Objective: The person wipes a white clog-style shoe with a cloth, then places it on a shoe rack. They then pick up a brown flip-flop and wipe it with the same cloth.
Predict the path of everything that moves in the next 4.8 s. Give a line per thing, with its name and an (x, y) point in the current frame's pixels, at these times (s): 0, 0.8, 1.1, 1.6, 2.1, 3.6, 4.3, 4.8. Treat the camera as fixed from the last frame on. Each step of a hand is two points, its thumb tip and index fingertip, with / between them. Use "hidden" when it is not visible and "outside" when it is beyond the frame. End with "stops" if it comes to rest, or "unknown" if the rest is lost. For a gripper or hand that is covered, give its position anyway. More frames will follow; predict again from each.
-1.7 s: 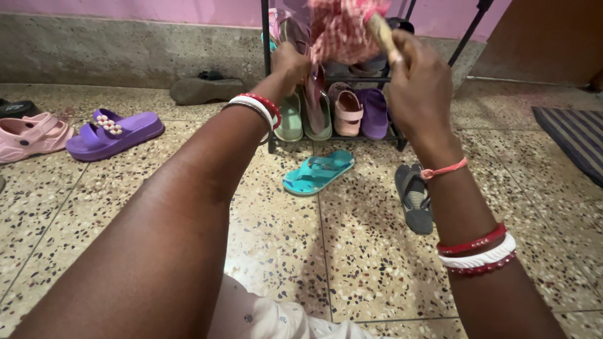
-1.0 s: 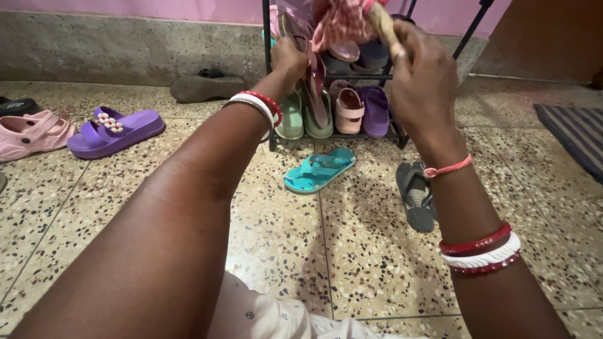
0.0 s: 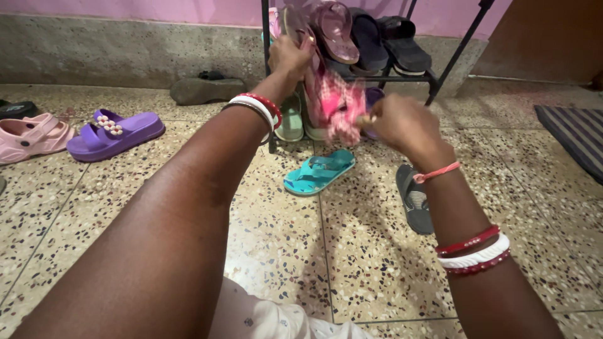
brownish-pink flip-flop: (312, 73) (313, 83) (310, 75) (311, 72) (314, 81) (317, 85) (314, 84) (312, 80)
red checked cloth duster with wooden handle: (341, 107) (341, 78) (354, 83) (343, 99) (346, 13) (339, 11) (322, 11) (348, 50)
left hand: (312, 41)/(306, 56) (318, 50)/(303, 66) (308, 61)/(297, 63) (307, 53)/(298, 56) (308, 54)/(304, 65) (317, 70)/(314, 61) (316, 62)/(310, 64) (309, 56)/(297, 61)
right hand: (361, 123)/(374, 117) (379, 101)/(380, 95) (388, 89)/(385, 82) (371, 110)/(378, 105) (398, 53)/(393, 30) (384, 60)/(382, 41) (381, 62)/(374, 43) (393, 70)/(385, 53)

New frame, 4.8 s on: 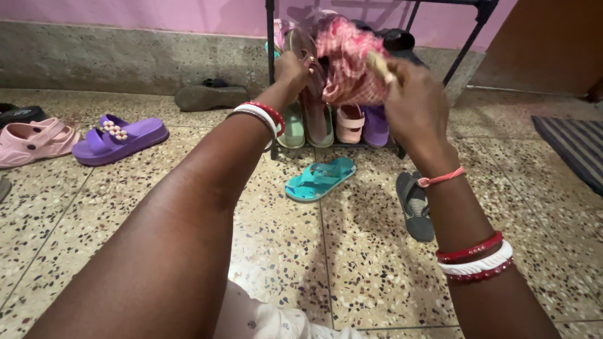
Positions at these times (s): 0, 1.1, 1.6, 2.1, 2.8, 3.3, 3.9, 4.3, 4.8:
brownish-pink flip-flop: (315, 89) (308, 71) (313, 86) (309, 78) (312, 83) (317, 95) (312, 91) (312, 88) (311, 103)
red checked cloth duster with wooden handle: (351, 61) (330, 113) (340, 41) (360, 128) (342, 130) (345, 45) (350, 56) (352, 130) (341, 25)
left hand: (312, 66)/(300, 70) (304, 63)/(293, 63) (301, 62)/(296, 70) (302, 59)/(291, 63) (306, 63)/(298, 65) (317, 70)/(308, 77) (312, 58)/(301, 71) (312, 63)/(301, 74) (318, 76)/(309, 73)
right hand: (395, 82)/(387, 65) (356, 120)/(367, 115) (398, 64)/(395, 38) (371, 118)/(383, 113) (357, 130)/(377, 137) (392, 75)/(391, 58) (397, 80)/(394, 61) (368, 123)/(381, 124) (387, 71)/(387, 52)

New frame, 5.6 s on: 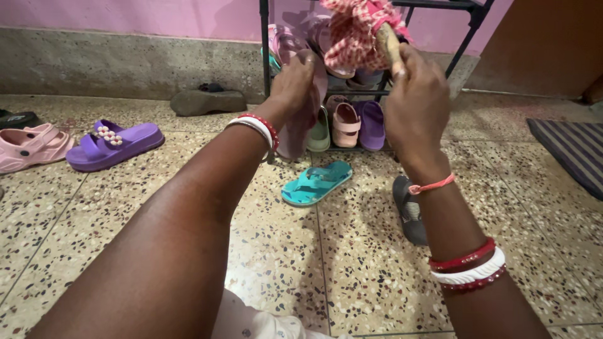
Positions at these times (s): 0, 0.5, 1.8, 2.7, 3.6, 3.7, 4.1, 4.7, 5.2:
brownish-pink flip-flop: (306, 105) (302, 95) (313, 53) (308, 91) (308, 94) (307, 94) (309, 86) (308, 77) (312, 92)
red checked cloth duster with wooden handle: (360, 32) (346, 108) (339, 94) (355, 124) (339, 77) (335, 81) (360, 129) (337, 115) (338, 58)
left hand: (303, 79)/(306, 62) (294, 73)/(294, 69) (314, 66)/(302, 50) (298, 42)/(298, 75) (299, 38)/(308, 66) (298, 37)/(307, 72) (308, 48)/(296, 65) (301, 66)/(301, 62) (301, 60)/(297, 58)
right hand: (401, 72)/(402, 49) (381, 104)/(375, 96) (372, 118)/(373, 112) (376, 114)/(378, 110) (379, 93)/(377, 81) (369, 98)/(367, 85) (380, 118)/(381, 113) (364, 134)/(370, 130) (390, 70)/(388, 53)

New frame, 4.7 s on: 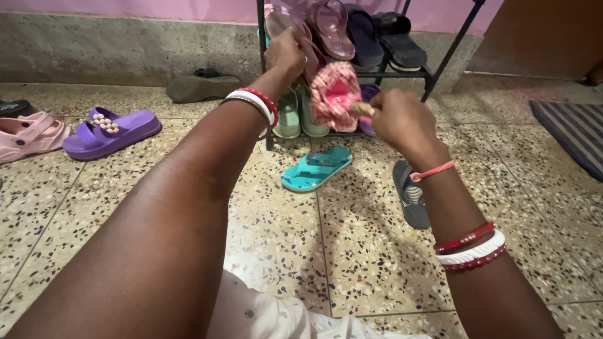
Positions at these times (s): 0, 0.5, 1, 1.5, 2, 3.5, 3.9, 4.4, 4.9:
brownish-pink flip-flop: (307, 58) (311, 74) (308, 69) (311, 74) (312, 82) (312, 85) (310, 60) (309, 66) (309, 74)
red checked cloth duster with wooden handle: (336, 96) (338, 34) (356, 88) (346, 104) (338, 29) (339, 42) (354, 112) (340, 83) (335, 29)
left hand: (299, 47)/(299, 43) (299, 40)/(295, 38) (295, 45)/(296, 48) (306, 64)/(299, 55) (305, 64)/(296, 47) (310, 62)/(301, 62) (304, 50)/(295, 53) (308, 49)/(301, 59) (299, 51)/(294, 51)
right hand: (365, 115)/(371, 111) (392, 46)/(390, 28) (396, 85)/(391, 78) (372, 114)/(372, 109) (378, 66)/(378, 49) (379, 75)/(377, 60) (373, 96)/(378, 94) (365, 101)/(372, 96) (390, 59)/(386, 37)

